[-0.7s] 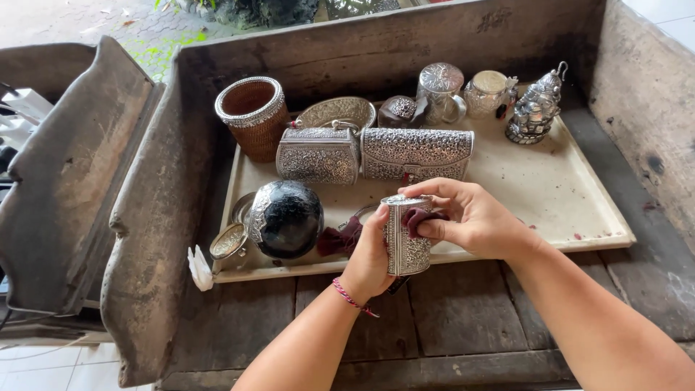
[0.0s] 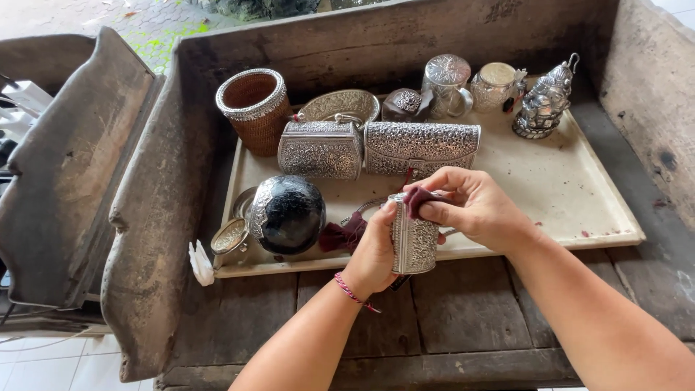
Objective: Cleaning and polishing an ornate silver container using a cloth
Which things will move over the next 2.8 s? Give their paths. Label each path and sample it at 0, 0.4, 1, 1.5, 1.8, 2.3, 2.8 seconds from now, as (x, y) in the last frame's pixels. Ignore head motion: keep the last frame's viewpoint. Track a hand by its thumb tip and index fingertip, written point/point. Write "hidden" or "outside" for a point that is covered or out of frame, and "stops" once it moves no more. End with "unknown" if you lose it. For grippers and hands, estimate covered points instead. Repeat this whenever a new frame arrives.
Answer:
small ornate silver container: (414, 235) (412, 232) (414, 231) (416, 231) (414, 234) (414, 237) (388, 207)
maroon polishing cloth: (419, 200) (430, 203) (415, 211) (414, 194) (441, 199) (440, 206) (541, 101)
left hand: (394, 189)/(431, 196) (385, 194)/(428, 200) (393, 193)/(428, 192) (396, 192)/(428, 195) (395, 196)/(433, 196) (395, 199)/(435, 203) (382, 190)/(393, 171)
right hand: (422, 211)/(417, 198) (427, 215)/(418, 189) (404, 223)/(399, 186) (411, 200)/(405, 189) (434, 209)/(422, 193) (430, 221)/(421, 201) (540, 104)/(546, 114)

